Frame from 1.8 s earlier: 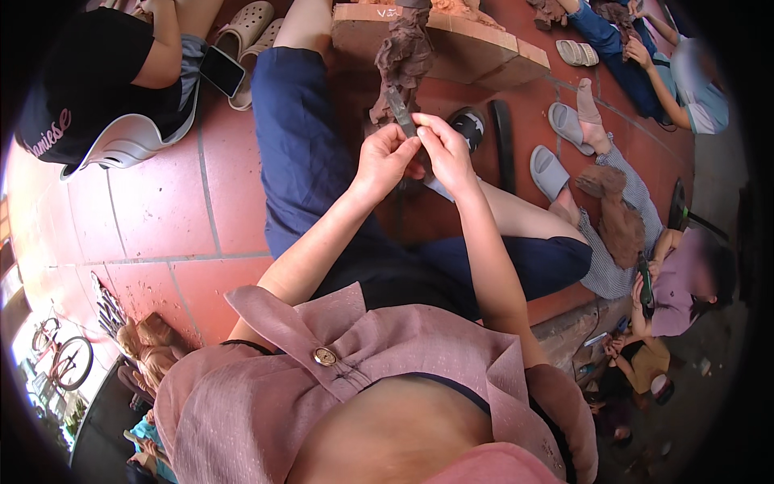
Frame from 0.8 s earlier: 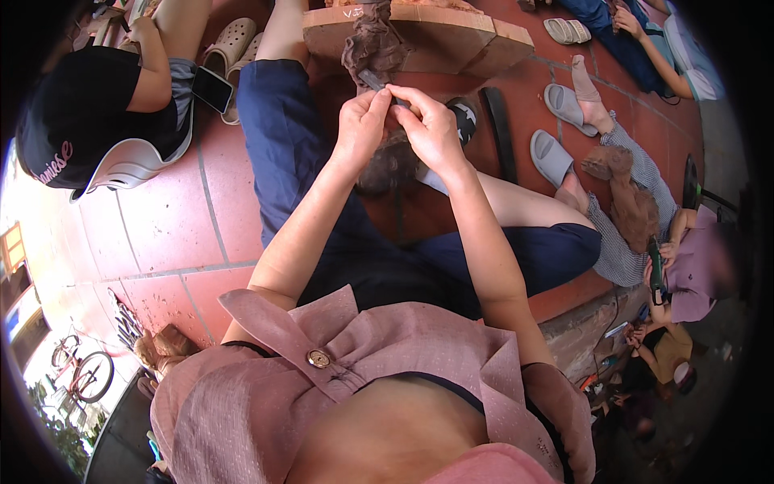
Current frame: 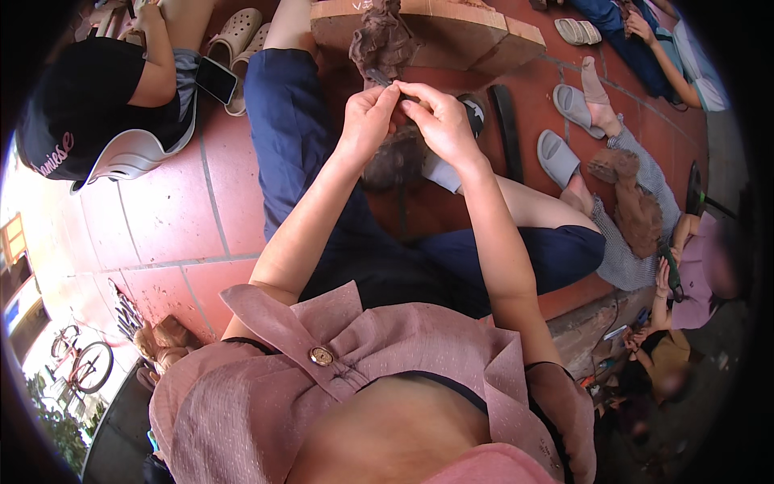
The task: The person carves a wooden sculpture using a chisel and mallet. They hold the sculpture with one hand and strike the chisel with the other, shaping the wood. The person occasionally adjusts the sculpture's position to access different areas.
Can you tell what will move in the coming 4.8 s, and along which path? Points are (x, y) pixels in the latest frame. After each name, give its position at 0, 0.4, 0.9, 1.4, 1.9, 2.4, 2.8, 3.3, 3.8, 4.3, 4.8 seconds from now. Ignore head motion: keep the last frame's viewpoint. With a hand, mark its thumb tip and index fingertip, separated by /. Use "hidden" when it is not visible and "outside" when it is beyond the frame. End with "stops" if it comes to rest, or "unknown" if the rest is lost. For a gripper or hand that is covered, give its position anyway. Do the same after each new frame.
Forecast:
flat metal chisel: (393, 88) (394, 84) (395, 90) (393, 72) (389, 88) (389, 76) (387, 83) (395, 63) (390, 62) (398, 112) (406, 115)
left hand: (393, 86)/(403, 107) (395, 82)/(406, 104) (394, 88)/(404, 111) (393, 74)/(403, 93) (390, 87)/(402, 106) (386, 75)/(399, 95) (391, 89)/(395, 106) (391, 67)/(401, 90) (353, 91)/(342, 72) (338, 60)/(332, 50) (378, 49)/(364, 37)
right hand: (406, 104)/(398, 85) (404, 102)/(398, 83) (407, 106)/(399, 86) (403, 99)/(398, 82) (396, 102)/(392, 82) (391, 95)/(390, 74) (403, 101)/(396, 76) (404, 84)/(398, 56) (397, 86)/(395, 60) (409, 126)/(401, 99) (411, 134)/(410, 107)

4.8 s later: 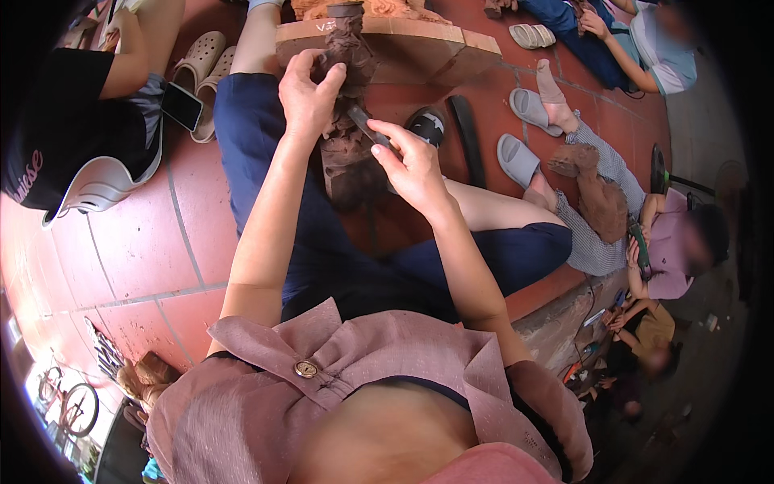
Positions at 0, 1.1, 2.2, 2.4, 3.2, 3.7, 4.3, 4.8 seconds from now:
dark brown carved wooden statue: (346, 103) (344, 96) (347, 95) (343, 96) (339, 85) (339, 85) (342, 89) (350, 99)
flat metal chisel: (370, 131) (363, 131) (351, 112) (353, 124) (356, 139) (369, 117) (357, 122) (381, 81)
left hand: (340, 68)/(326, 57) (339, 120)/(326, 104) (342, 129)/(324, 109) (341, 136)/(351, 137) (373, 162)/(368, 126) (374, 145)/(366, 111) (357, 148)/(324, 110) (359, 148)/(324, 109)
right hand: (376, 148)/(373, 122) (368, 148)/(369, 124) (358, 128)/(356, 105) (362, 145)/(364, 120) (359, 110)/(354, 100) (348, 87)/(352, 82) (333, 98)/(339, 97) (348, 70)/(359, 71)

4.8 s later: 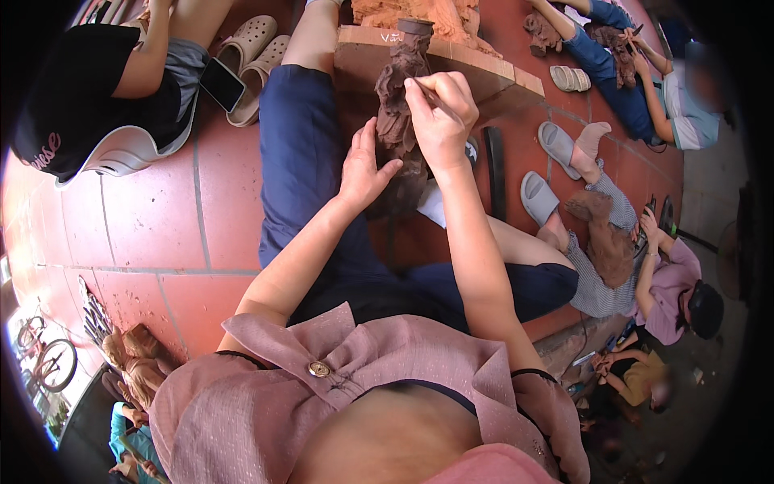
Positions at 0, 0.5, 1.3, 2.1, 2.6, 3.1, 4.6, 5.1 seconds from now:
flat metal chisel: (439, 103) (465, 146) (485, 78) (456, 62) (445, 66) (434, 75) (424, 71) (422, 67)
right hand: (409, 85)/(420, 89) (426, 118)/(433, 121) (445, 82)/(448, 76) (428, 77)/(431, 73) (423, 78)/(424, 72) (418, 82)/(420, 76) (407, 86)/(411, 82) (405, 82)/(408, 80)

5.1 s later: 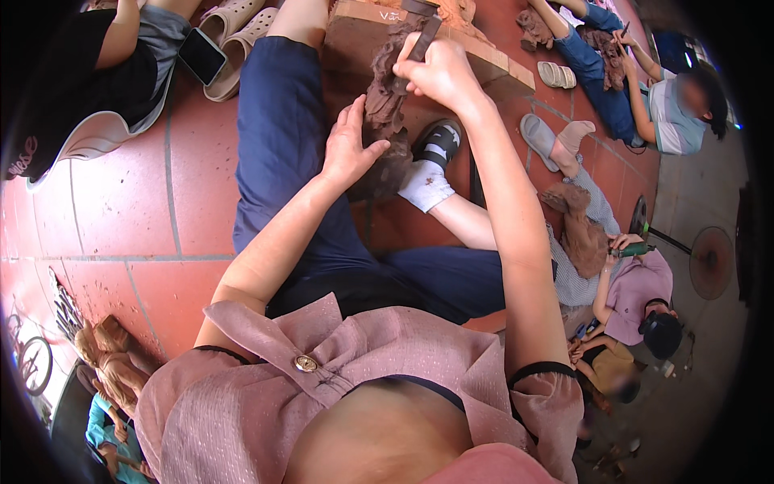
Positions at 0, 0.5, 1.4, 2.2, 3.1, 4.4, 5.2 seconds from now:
flat metal chisel: (418, 51) (415, 45) (435, 70) (470, 99) (443, 87) stops
right hand: (400, 65)/(403, 62) (399, 68)/(401, 62) (404, 70)/(409, 71) (448, 86)/(452, 81) (421, 80)/(426, 76) stops

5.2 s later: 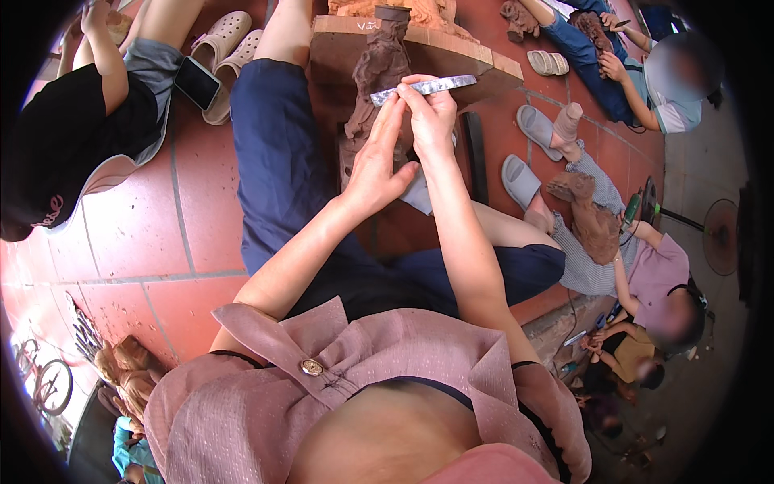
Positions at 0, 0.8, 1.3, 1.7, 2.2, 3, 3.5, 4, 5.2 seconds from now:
flat metal chisel: (423, 88) (424, 74) (462, 138) (422, 104) (447, 81) (423, 96) (452, 154) (411, 156) (412, 169)
left hand: (411, 164)/(399, 95) (420, 152)/(398, 82) (393, 185)/(393, 144) (381, 182)/(392, 163) (383, 182)/(392, 165) (385, 182)/(395, 165) (391, 167)/(384, 137) (378, 190)/(382, 178) (379, 190)/(385, 176)
right hand: (403, 83)/(407, 77) (400, 75)/(401, 69) (439, 125)/(449, 121) (394, 109)/(400, 105) (410, 84)/(416, 80) (397, 106)/(401, 102) (438, 144)/(441, 141) (398, 152)/(401, 152) (396, 161)/(405, 151)

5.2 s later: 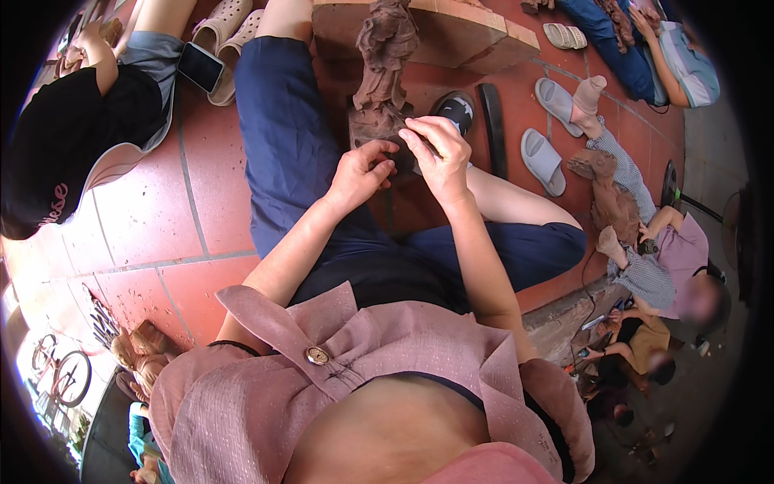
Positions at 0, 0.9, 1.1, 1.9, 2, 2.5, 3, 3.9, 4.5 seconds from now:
dark brown carved wooden statue: (382, 85) (383, 83) (380, 83) (374, 71) (369, 65) (371, 63) stops
flat metal chisel: (422, 140) (416, 153) (394, 144) hidden hidden hidden hidden hidden hidden
left hand: (390, 164)/(396, 149) (381, 179)/(383, 161) (385, 174)/(389, 159) (376, 161)/(381, 154) (372, 156)/(376, 148) (373, 157)/(378, 148) (373, 158)/(378, 151) (374, 159)/(379, 153) (368, 158)/(374, 149)
right hand: (406, 132)/(414, 121) (400, 152)/(394, 142) (385, 140)/(377, 133) (378, 135)/(374, 126) (374, 129)/(370, 123) (355, 118)/(360, 120) (360, 115)/(357, 115) (364, 118)/(366, 119) (368, 118)/(368, 116)

